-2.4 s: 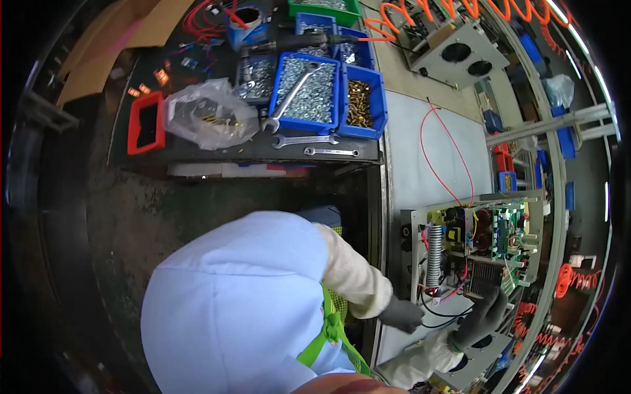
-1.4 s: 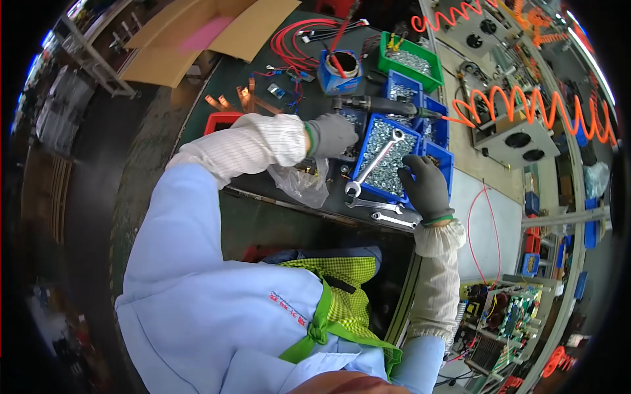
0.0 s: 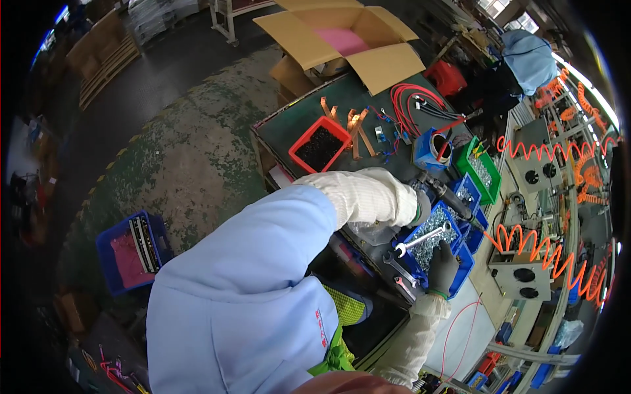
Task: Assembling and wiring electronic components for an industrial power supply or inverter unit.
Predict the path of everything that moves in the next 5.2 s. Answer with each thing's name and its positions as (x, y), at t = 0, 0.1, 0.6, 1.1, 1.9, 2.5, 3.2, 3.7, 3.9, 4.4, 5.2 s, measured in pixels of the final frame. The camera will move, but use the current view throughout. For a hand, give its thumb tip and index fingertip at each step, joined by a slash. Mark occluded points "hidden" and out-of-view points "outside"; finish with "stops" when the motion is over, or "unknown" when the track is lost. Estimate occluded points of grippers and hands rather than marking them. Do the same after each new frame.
clear plastic bag of brass bolts: (373, 231) (373, 231) (373, 231) (373, 231) (364, 199) (373, 205) (380, 215) stops
left hand: (406, 222)/(410, 214) (406, 223)/(410, 214) (445, 203)/(446, 205) (435, 199)/(443, 209) (378, 143)/(382, 157) (377, 179)/(380, 193) (380, 161)/(388, 168) (369, 366)/(367, 371) (352, 386)/(345, 391) outside outside
right hand: (438, 249)/(443, 241) (441, 249)/(439, 244) (448, 253)/(446, 246) (438, 217)/(444, 207) (359, 204)/(360, 198) (355, 201)/(359, 190) (419, 269)/(405, 262) outside outside outside outside

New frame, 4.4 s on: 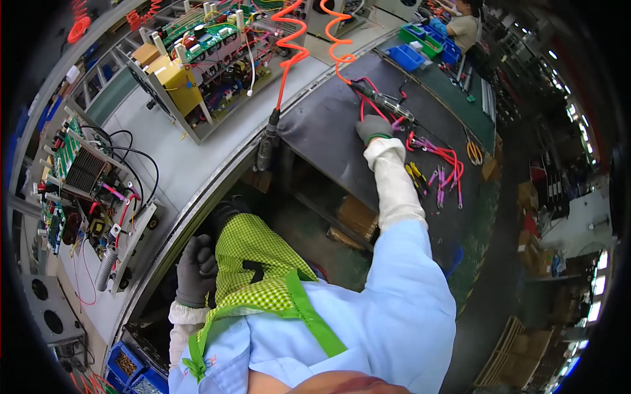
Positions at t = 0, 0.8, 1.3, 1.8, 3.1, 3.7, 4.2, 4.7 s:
thick red cable with purple-sleeved ring terminals: (363, 108) (180, 222) (94, 247) (103, 231) (94, 237) (95, 241) (97, 237) (94, 243)
left hand: (194, 238)/(205, 240) (133, 222)/(162, 220) (83, 263)/(95, 268) (95, 239)/(103, 234) (84, 243)/(92, 235) (94, 250)/(93, 250) (96, 246)/(94, 242) (100, 244)/(91, 241)
right hand: (361, 124)/(369, 125) (225, 208)/(228, 194) (87, 225)/(87, 215) (76, 241)/(77, 234) (88, 238)/(79, 238) (85, 241)/(79, 240) stops

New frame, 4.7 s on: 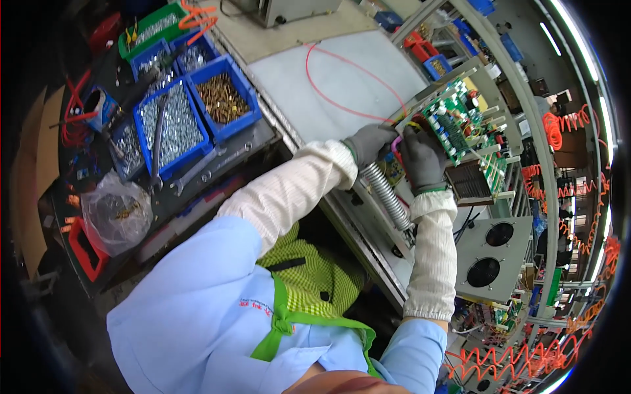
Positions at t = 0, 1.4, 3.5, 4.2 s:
thick red cable with purple-sleeved ring terminals: (398, 156) (399, 163) (401, 169) (384, 144)
left hand: (390, 155)/(397, 142) (390, 141)/(396, 136) (393, 131)/(398, 134) (388, 138)/(396, 134)

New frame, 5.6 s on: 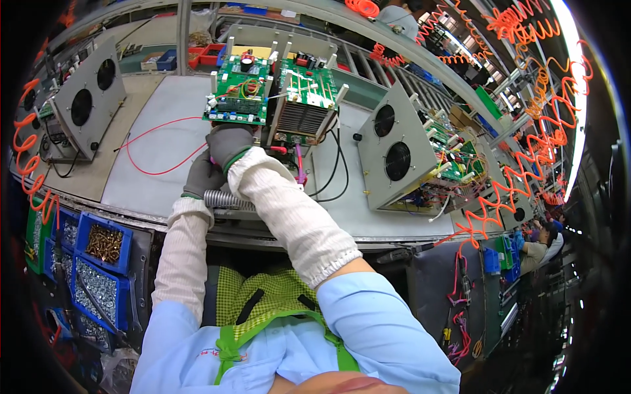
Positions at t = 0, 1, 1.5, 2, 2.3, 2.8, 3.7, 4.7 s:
thick red cable with purple-sleeved ring terminals: hidden (228, 164) (252, 165) (241, 167) (241, 168) (249, 177) (269, 179) (278, 178)
left hand: (229, 165)/(223, 146) (223, 152)/(227, 143) (240, 145)/(247, 139) (232, 156)/(227, 140) (229, 160)/(217, 139) (183, 146)/(190, 146) (315, 132)/(301, 132) (281, 189)/(275, 180)
right hand: (218, 144)/(218, 139) (214, 143)/(222, 133) (231, 136)/(236, 130) (221, 132)/(233, 136) (218, 135)/(233, 135) (339, 154)/(337, 157) (303, 149)/(298, 143) (301, 147)/(298, 140)

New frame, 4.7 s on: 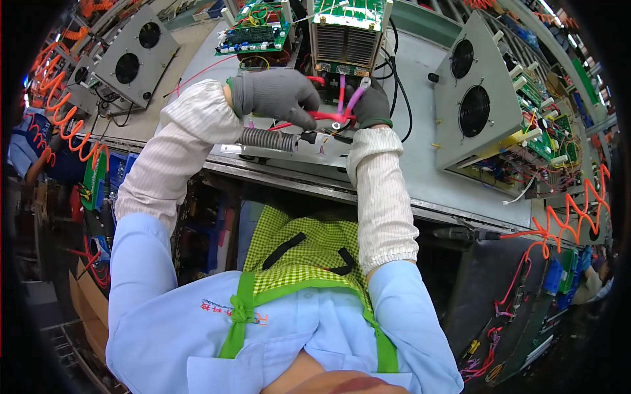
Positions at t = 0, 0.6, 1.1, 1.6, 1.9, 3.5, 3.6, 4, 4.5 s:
thick red cable with purple-sleeved ring terminals: (320, 115) (350, 99) (352, 92) (351, 99) (351, 88) (347, 91) (282, 90) (304, 88) (304, 91)
left hand: (309, 127)/(306, 117) (331, 99)/(336, 92) (335, 93)/(351, 68) (333, 102)/(348, 73) (342, 93)/(345, 79) (334, 93)/(334, 75) (355, 110)/(355, 86) (353, 122)/(361, 131) (374, 103)/(365, 81)
right hand: (353, 80)/(350, 73) (355, 77)/(351, 72) (346, 89)/(351, 76) (335, 92)/(344, 81) (336, 92)/(342, 81) (347, 74)/(343, 75) (356, 82)/(355, 79) (350, 92)/(356, 80) (363, 73)/(361, 80)

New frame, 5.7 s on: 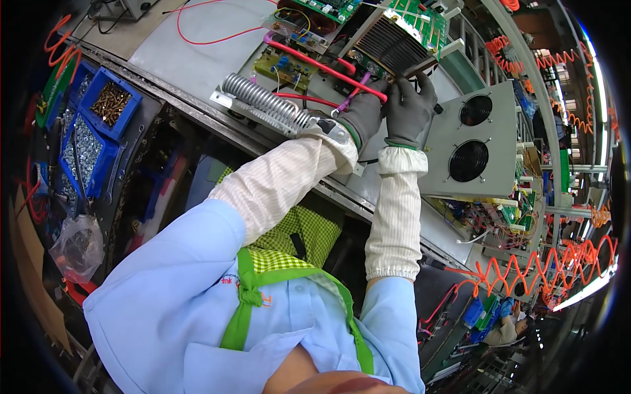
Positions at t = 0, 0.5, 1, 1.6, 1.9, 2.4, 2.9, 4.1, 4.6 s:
thick red cable with purple-sleeved ring terminals: (329, 71) (328, 70) (329, 70) (331, 69) (335, 71) (335, 71) (335, 70) (339, 72) (346, 70)
left hand: (392, 99)/(396, 86) (388, 87)/(393, 88) (381, 82)/(391, 86) (383, 81)/(390, 85) (388, 107)/(391, 93) (388, 87)/(397, 96) (386, 86)/(395, 90) (389, 88)/(395, 92) (379, 92)/(383, 92)
right hand: (395, 86)/(399, 76) (402, 86)/(406, 77) (388, 110)/(388, 101) (388, 105)/(389, 96) (397, 84)/(402, 76) (394, 80)/(399, 72) (393, 78)/(403, 73) (410, 91)/(407, 80) (424, 115)/(417, 109)

